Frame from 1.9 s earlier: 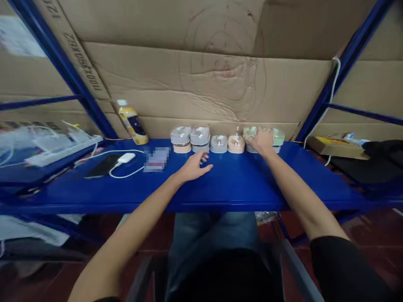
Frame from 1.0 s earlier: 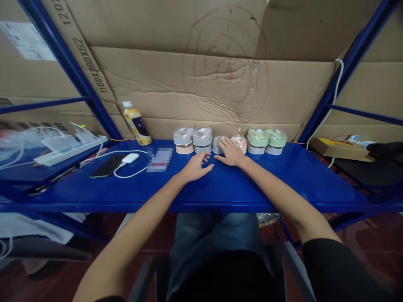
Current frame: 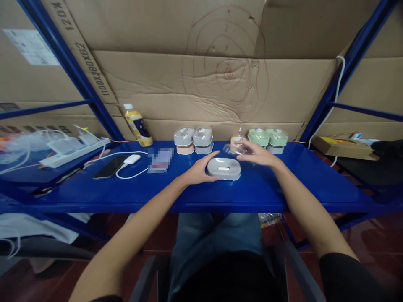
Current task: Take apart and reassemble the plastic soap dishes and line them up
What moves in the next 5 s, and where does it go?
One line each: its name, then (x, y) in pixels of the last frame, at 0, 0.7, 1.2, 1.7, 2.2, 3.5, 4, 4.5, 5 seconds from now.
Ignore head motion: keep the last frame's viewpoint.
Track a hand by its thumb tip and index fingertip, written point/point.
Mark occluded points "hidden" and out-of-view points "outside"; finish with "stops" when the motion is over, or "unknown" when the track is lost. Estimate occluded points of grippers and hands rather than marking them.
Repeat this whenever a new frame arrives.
gray soap dish: (224, 169) (215, 152) (225, 171) (223, 169) (222, 169) (221, 143) stops
gray soap dish: (203, 137) (203, 137) (203, 137) (203, 137) (203, 137) (216, 150) (222, 168) (222, 166) (218, 160)
left hand: (220, 179)/(222, 157) (213, 161)/(212, 155) (220, 183)/(220, 155) (221, 182)/(217, 150) (220, 180)/(216, 152) (214, 162)/(217, 143) (219, 185)/(219, 154) (215, 174)/(221, 168) (212, 168)/(215, 163)
right hand: (235, 157)/(232, 145) (247, 141)/(245, 142) (234, 160)/(233, 145) (221, 177)/(217, 158) (219, 178)/(216, 158) (229, 141)/(228, 135) (220, 176)/(217, 154) (246, 140)/(245, 146) (245, 139)/(242, 144)

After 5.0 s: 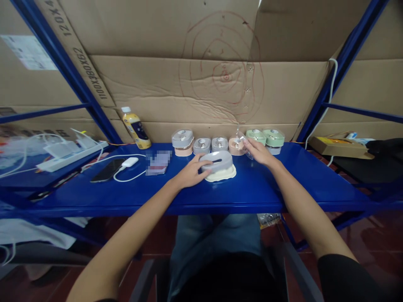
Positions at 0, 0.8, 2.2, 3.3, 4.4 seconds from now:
gray soap dish: (216, 162) (219, 169) (236, 136) stops
gray soap dish: (201, 146) (201, 146) (202, 146) (224, 169) (225, 172)
left hand: (210, 170)/(213, 164) (218, 182)/(213, 154) (207, 155)/(208, 141) (223, 183)/(221, 154) (221, 182)/(224, 169)
right hand: (242, 140)/(240, 146) (219, 179)/(215, 158) (228, 138)/(240, 133) (226, 176)/(222, 153) (235, 157)/(235, 146)

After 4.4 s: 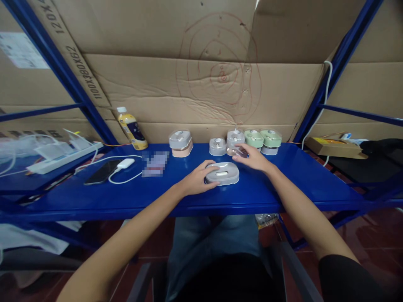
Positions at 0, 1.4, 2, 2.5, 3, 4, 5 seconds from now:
gray soap dish: (223, 173) (198, 156) (200, 147) stops
gray soap dish: (180, 139) (180, 139) (183, 138) (188, 133) (222, 170) (219, 170) (216, 171)
left hand: (219, 183)/(222, 170) (198, 166)/(194, 155) (193, 139)/(177, 127) (192, 142)/(181, 128) (220, 188)/(218, 155) (215, 181)/(219, 171) (215, 184)/(213, 159)
right hand: (232, 158)/(233, 147) (232, 150)/(228, 157) (230, 152)/(227, 160) (230, 151)/(227, 153) (223, 180)/(218, 154) (239, 147)/(238, 145) (221, 174)/(214, 157)

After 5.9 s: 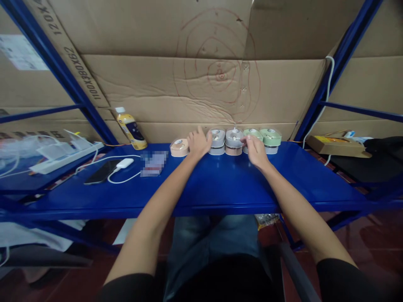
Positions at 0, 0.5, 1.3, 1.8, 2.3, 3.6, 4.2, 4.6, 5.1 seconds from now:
peach soap dish: (179, 148) (182, 146) (219, 170) (217, 169) (220, 172) stops
left hand: (209, 133)/(199, 127) (189, 150)/(180, 142) (215, 186)/(218, 155) (211, 174)/(216, 170) (214, 181)/(219, 175) (221, 188)/(213, 150) (219, 189)/(218, 153) stops
right hand: (248, 135)/(238, 142) (247, 136)/(237, 143) (219, 181)/(214, 156) (235, 154)/(238, 145) (235, 153)/(237, 145) (220, 185)/(213, 160) (220, 186)/(215, 165) stops

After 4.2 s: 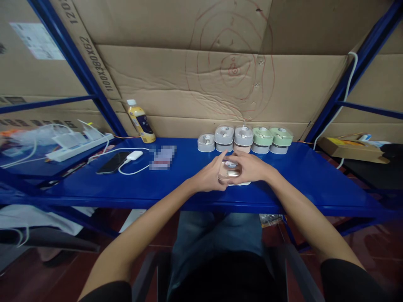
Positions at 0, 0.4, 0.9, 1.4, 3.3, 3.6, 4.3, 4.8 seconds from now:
gray soap dish: (224, 147) (224, 147) (224, 147) (224, 147) (224, 147) (224, 147) (204, 147) (204, 146)
gray soap dish: (244, 135) (244, 135) (244, 135) (244, 135) (244, 135) (243, 135) (223, 134) (223, 134)
gray soap dish: (206, 143) (206, 143) (206, 143) (206, 143) (206, 143) (211, 147) (188, 147) (187, 146)
gray soap dish: (224, 134) (224, 134) (224, 134) (224, 134) (224, 134) (224, 134) (204, 134) (204, 134)
peach soap dish: (232, 170) (232, 172) (232, 171) (229, 171) (205, 134) (205, 134) (186, 134) (187, 134)
peach soap dish: (242, 148) (242, 148) (242, 148) (242, 148) (242, 148) (242, 149) (222, 148) (223, 148)
green soap dish: (263, 136) (263, 136) (263, 136) (263, 136) (263, 136) (263, 135) (242, 135) (242, 135)
green soap dish: (282, 136) (282, 136) (282, 136) (282, 136) (282, 136) (283, 136) (261, 135) (263, 134)
gray soap dish: (260, 148) (260, 148) (260, 148) (260, 148) (260, 148) (260, 149) (241, 149) (241, 148)
gray soap dish: (279, 149) (279, 149) (279, 149) (279, 149) (279, 149) (279, 150) (259, 149) (260, 144)
left hand: (226, 186)/(227, 150) (225, 188)/(229, 151) (225, 187)/(229, 150) (225, 186)/(227, 151) (213, 134)/(198, 130) (206, 131)/(196, 128) (178, 131)/(178, 131) (188, 131)/(187, 127)
right hand: (227, 184)/(223, 162) (225, 184)/(224, 162) (225, 183)/(224, 164) (227, 186)/(221, 161) (303, 128)/(297, 129) unknown

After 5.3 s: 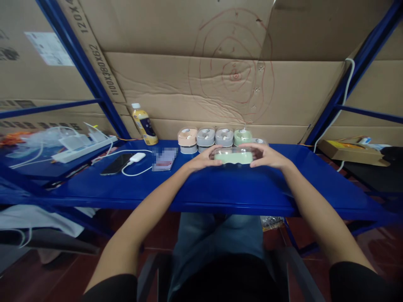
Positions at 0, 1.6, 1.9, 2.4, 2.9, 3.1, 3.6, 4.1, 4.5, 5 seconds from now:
green soap dish: (233, 156) (209, 156) (207, 157) (232, 168) (233, 168) (233, 168) (286, 167) (276, 147) stops
gray soap dish: (259, 143) (259, 143) (259, 143) (259, 143) (259, 143) (259, 143) (259, 143) (259, 143) (259, 147) (269, 165)
left hand: (225, 162)/(226, 147) (205, 163)/(203, 159) (203, 165)/(201, 158) (229, 180)/(229, 168) (232, 181)/(229, 150) (232, 182)/(229, 151) (230, 175)/(227, 155) (229, 174)/(226, 156) (229, 175)/(226, 157) (230, 176)/(229, 157)
right hand: (249, 166)/(239, 146) (258, 176)/(251, 159) (256, 175)/(252, 159) (249, 161)/(251, 147) (232, 180)/(223, 157) (230, 180)/(225, 157) (282, 160)/(288, 157) (277, 141)/(284, 141) (255, 155)/(256, 144) (257, 167)/(267, 158)

